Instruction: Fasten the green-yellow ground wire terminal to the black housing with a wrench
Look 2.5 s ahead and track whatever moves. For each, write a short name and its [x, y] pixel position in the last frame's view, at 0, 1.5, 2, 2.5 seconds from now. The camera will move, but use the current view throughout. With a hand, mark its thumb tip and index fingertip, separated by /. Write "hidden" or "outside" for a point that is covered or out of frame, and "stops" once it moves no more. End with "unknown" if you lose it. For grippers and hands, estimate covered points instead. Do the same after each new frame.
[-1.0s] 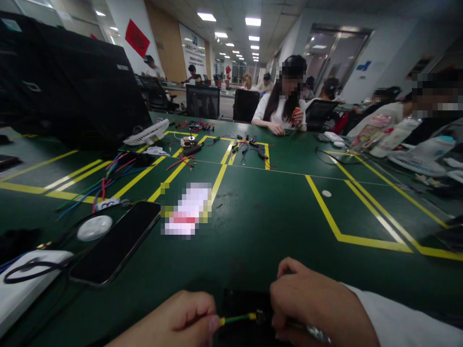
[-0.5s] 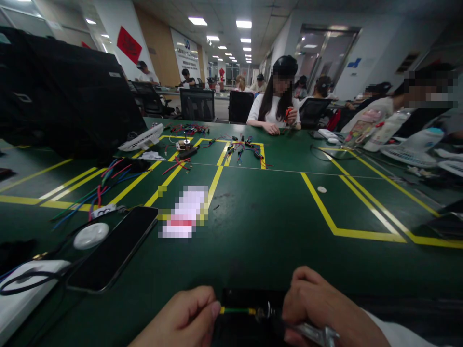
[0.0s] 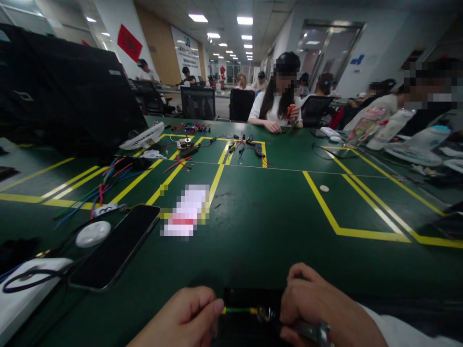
silver metal wrench: [305, 329] [297, 324] [302, 316] [310, 326]
right hand: [294, 328]/[292, 336] [287, 316]/[285, 327] [282, 322]/[279, 328] [280, 330]/[295, 342]

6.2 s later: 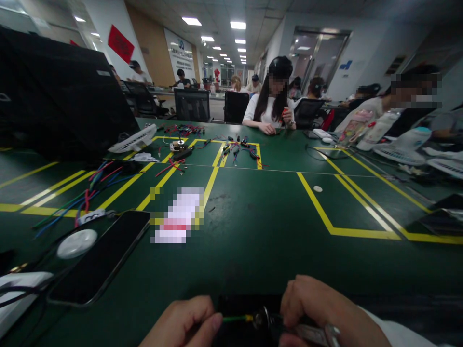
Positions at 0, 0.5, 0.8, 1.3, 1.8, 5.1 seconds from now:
silver metal wrench: [299, 328] [297, 328] [299, 328] [315, 331] [299, 333] [300, 337]

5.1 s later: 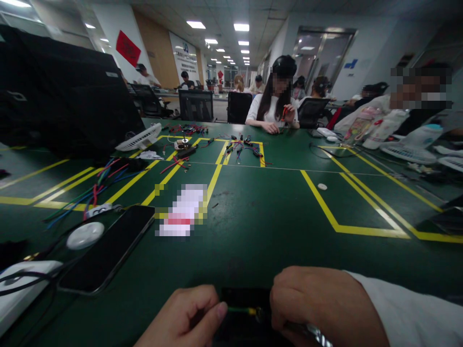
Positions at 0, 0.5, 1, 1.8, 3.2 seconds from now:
right hand: [291, 329]/[281, 335] [267, 318]/[274, 314] [263, 318]/[265, 320] [292, 328]/[295, 333] [292, 321]/[296, 332]

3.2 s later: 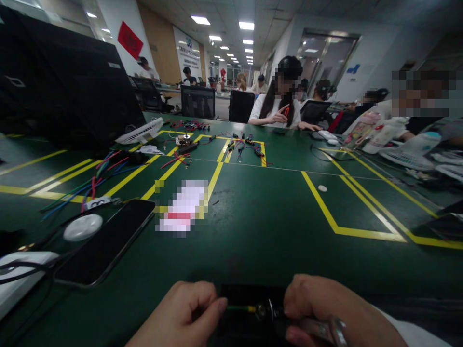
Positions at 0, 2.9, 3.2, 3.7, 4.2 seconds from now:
silver metal wrench: [308, 324] [308, 313] [303, 324] [299, 323] [302, 307]
right hand: [294, 319]/[298, 330] [293, 314]/[300, 324] [284, 324]/[291, 333] [281, 325]/[281, 327] [288, 320]/[286, 322]

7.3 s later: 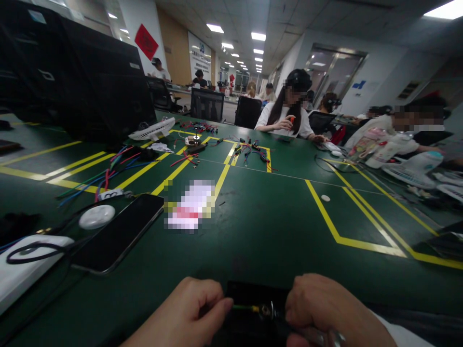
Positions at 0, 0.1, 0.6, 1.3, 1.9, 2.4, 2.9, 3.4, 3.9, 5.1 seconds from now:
silver metal wrench: [311, 333] [304, 330] [306, 325] [303, 324] [302, 315] [313, 324] [302, 322] [306, 314] [306, 328] [308, 330]
right hand: [285, 340]/[294, 336] [280, 338]/[291, 333] [287, 322]/[289, 331] [277, 329]/[292, 329] [288, 320]/[286, 325] [300, 324]/[308, 335] [291, 323]/[290, 327] [296, 319]/[294, 327] [285, 327]/[295, 332] [284, 324]/[295, 332]

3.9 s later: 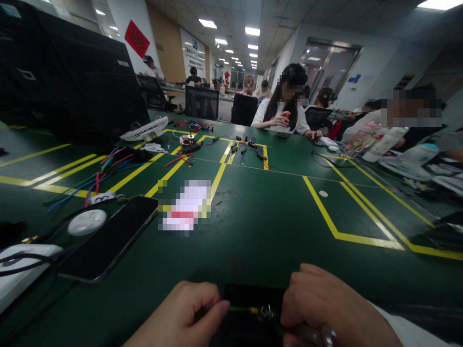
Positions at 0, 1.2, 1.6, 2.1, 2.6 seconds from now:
silver metal wrench: [305, 331] [307, 333] [304, 329] [307, 316] [308, 337]
right hand: [283, 331]/[294, 336] [282, 328]/[294, 336] [291, 324]/[288, 336] [293, 323]/[292, 334] [280, 327]/[297, 343]

